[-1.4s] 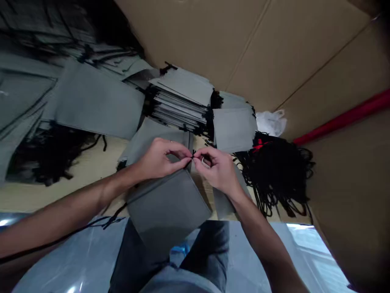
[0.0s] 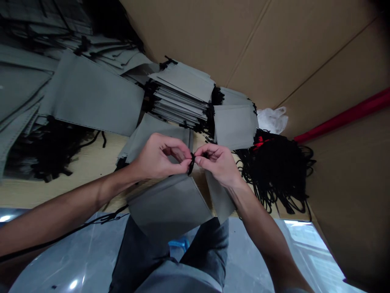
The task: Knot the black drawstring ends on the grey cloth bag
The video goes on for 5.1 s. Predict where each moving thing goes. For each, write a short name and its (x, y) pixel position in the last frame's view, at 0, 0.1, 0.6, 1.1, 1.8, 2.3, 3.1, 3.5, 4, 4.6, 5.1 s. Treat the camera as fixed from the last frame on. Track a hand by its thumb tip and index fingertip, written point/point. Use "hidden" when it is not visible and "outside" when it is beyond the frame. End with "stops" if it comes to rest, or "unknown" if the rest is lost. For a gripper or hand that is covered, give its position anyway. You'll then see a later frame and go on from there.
grey cloth drawstring bag: (169, 207) (170, 205) (172, 207) (171, 205) (164, 199) (162, 202) (160, 196) (162, 195) (161, 199) (164, 197) (161, 194)
grey cloth drawstring bag: (223, 196) (223, 195) (226, 197) (223, 197) (228, 197) (228, 201) (227, 196) (228, 196) (225, 197) (226, 197) (224, 188)
left hand: (192, 160)/(190, 161) (191, 159)/(191, 159) (188, 158)/(189, 162) (191, 159)/(189, 159) (193, 161)/(185, 171) (191, 164)/(190, 172) (190, 157)/(187, 166) (187, 156)/(184, 166) (189, 158)/(187, 168) (191, 159)/(187, 168) (196, 152)/(195, 149)
right hand: (193, 158)/(194, 157) (194, 158)/(194, 155) (194, 163)/(192, 158) (195, 156)/(195, 155) (193, 165)/(196, 161) (195, 166)/(197, 163) (197, 160)/(195, 160) (198, 159)/(196, 161) (190, 164)/(191, 161) (194, 163)/(194, 160) (210, 147)/(206, 150)

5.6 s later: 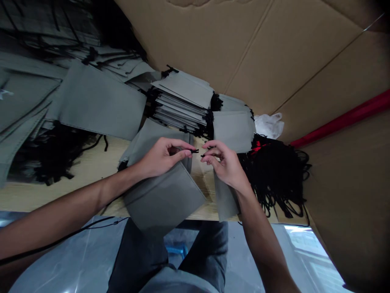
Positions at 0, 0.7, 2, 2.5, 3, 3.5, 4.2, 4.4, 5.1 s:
grey cloth drawstring bag: (163, 196) (163, 195) (164, 197) (164, 201) (163, 202) (163, 200) (164, 202) (164, 203) (184, 195)
grey cloth drawstring bag: (227, 196) (218, 196) (218, 197) (221, 199) (222, 200) (223, 198) (222, 200) (222, 199) (231, 195)
left hand: (195, 154)/(196, 150) (197, 153)/(192, 150) (195, 155)/(192, 151) (195, 160)/(191, 161) (190, 160)/(185, 170) (190, 159)/(185, 168) (194, 158)/(190, 166) (193, 160)/(189, 169) (196, 169)/(198, 157)
right hand: (205, 155)/(201, 151) (202, 157)/(199, 160) (201, 157)/(202, 157) (192, 163)/(191, 158) (195, 162)/(193, 157) (199, 161)/(196, 162) (188, 166)/(193, 147) (192, 162)/(191, 160) (205, 151)/(208, 150)

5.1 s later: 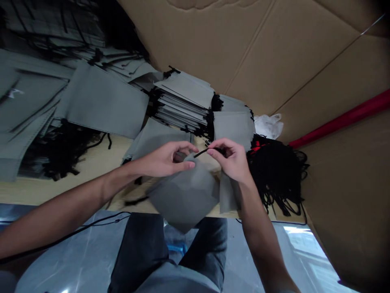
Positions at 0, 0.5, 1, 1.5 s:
grey cloth drawstring bag: (185, 191) (187, 197) (190, 149) (167, 141)
grey cloth drawstring bag: (230, 192) (231, 196) (227, 188) (215, 197)
left hand: (196, 166)/(198, 155) (192, 182)/(187, 176) (173, 146)/(171, 142) (161, 120)/(151, 112)
right hand: (205, 150)/(208, 149) (198, 171)/(196, 165) (218, 140)/(220, 142) (194, 156)/(188, 153)

